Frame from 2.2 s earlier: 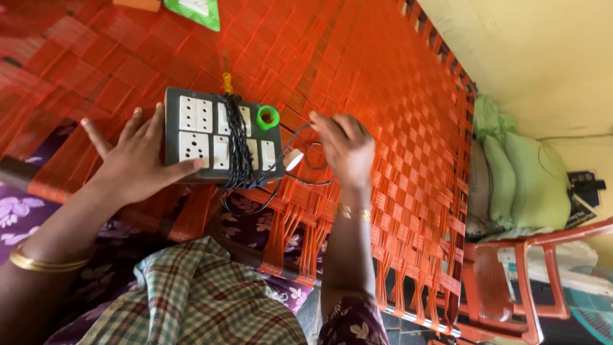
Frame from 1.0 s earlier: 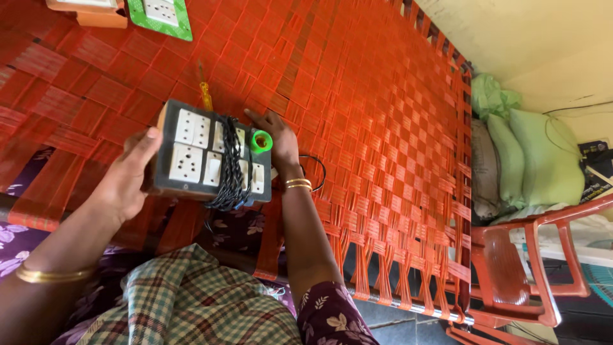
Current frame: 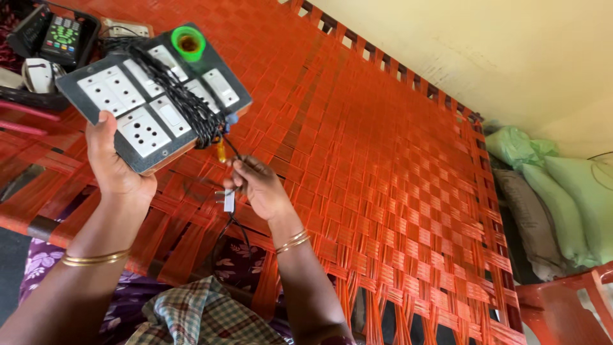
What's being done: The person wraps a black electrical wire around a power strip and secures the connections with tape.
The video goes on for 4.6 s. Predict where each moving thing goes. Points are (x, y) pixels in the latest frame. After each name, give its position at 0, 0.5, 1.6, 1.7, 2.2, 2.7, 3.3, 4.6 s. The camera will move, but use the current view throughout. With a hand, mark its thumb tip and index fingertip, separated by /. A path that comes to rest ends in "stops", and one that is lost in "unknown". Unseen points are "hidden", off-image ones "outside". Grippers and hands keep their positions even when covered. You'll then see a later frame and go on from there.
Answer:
grey power strip with white sockets: (155, 98) (130, 122) (223, 233) (223, 232) (237, 224) (282, 146) (277, 156) (291, 156)
black wire with white plug: (235, 153) (226, 194) (304, 203) (313, 207) (269, 247) (313, 247) (305, 243) (292, 220)
left hand: (103, 114)/(110, 90) (89, 135)/(81, 117) (194, 218)/(211, 187) (194, 215)/(209, 189) (188, 203)/(207, 180) (253, 134)/(249, 137) (254, 145)/(247, 135) (297, 199)/(299, 198)
right hand: (238, 159)/(230, 162) (252, 235)/(240, 235) (317, 177)/(325, 164) (327, 190)/(338, 163) (276, 204)/(274, 198) (303, 200)/(301, 196) (295, 197)/(295, 203) (273, 264)/(271, 238)

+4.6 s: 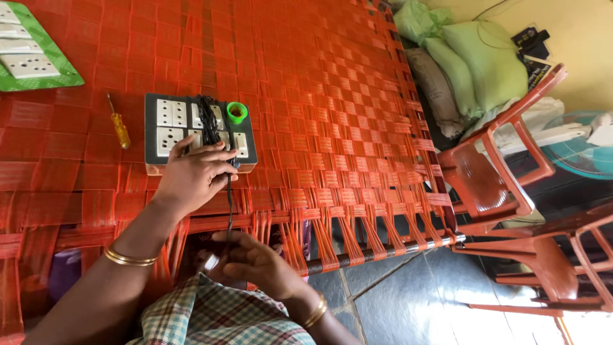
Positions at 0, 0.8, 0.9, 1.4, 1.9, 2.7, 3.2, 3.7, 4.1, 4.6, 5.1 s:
grey power strip with white sockets: (199, 132) (196, 136) (198, 136) (200, 135) (198, 133) (205, 133) (200, 141) (204, 142) (211, 145) (210, 140) (214, 141)
black wire with white plug: (230, 211) (260, 122) (251, 96) (209, 85) (215, 89) (209, 92) (200, 90) (207, 105) (206, 78) (217, 98) (231, 107)
left hand: (228, 179)/(230, 176) (233, 179)/(220, 150) (235, 179)/(221, 153) (237, 174)/(226, 138) (232, 176)/(227, 146) (206, 142)/(191, 121) (176, 141)/(147, 148) (189, 153)/(140, 117) (193, 156)/(153, 116) (195, 154)/(152, 117) (193, 142)/(172, 120)
right hand: (227, 267)/(214, 238) (287, 99)/(282, 88) (265, 83)/(263, 70) (211, 74)/(210, 65) (227, 86)/(214, 73) (239, 103)/(240, 82) (218, 102)/(223, 66) (208, 104)/(208, 95) (188, 44)/(187, 30) (207, 81)/(204, 71) (224, 82)/(221, 72)

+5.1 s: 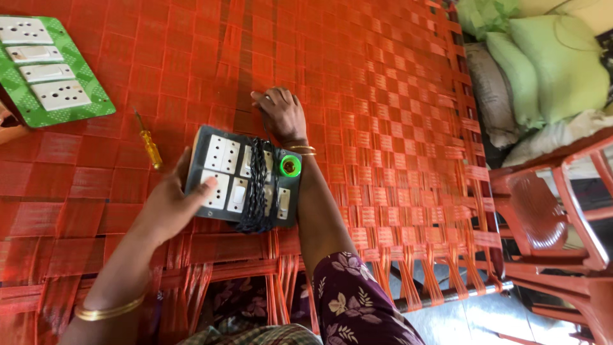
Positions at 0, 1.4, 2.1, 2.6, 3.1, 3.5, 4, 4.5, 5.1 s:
grey power strip with white sockets: (243, 178) (234, 173) (247, 191) (244, 195) (220, 199) (225, 206) stops
black wire with white plug: (262, 132) (263, 192) (303, 237) (317, 250) (315, 256) (347, 250) (340, 253) (332, 262) (333, 259)
left hand: (221, 184)/(200, 152) (184, 177)/(178, 148) (207, 183)/(202, 156) (202, 187)/(195, 164) (216, 215)/(180, 163) (256, 257)/(258, 194) (262, 256)/(249, 200) (256, 257)/(258, 197) (261, 253)/(254, 198)
right hand: (256, 105)/(254, 94) (287, 170)/(289, 153) (305, 150)/(304, 142) (321, 161)/(319, 156) (350, 205)/(339, 196) (275, 250)/(280, 239) (265, 251)/(270, 245) (263, 269)/(266, 257) (284, 280)/(280, 255)

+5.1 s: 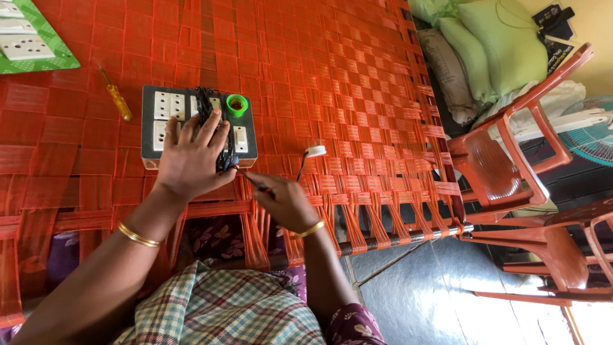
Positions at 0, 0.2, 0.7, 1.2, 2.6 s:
black wire with white plug: (299, 172) (262, 168) (223, 116) (222, 126) (216, 97)
right hand: (257, 191)/(252, 173) (278, 174)/(270, 163) (223, 93)/(219, 90) (262, 115)/(242, 98) (210, 99)/(216, 91)

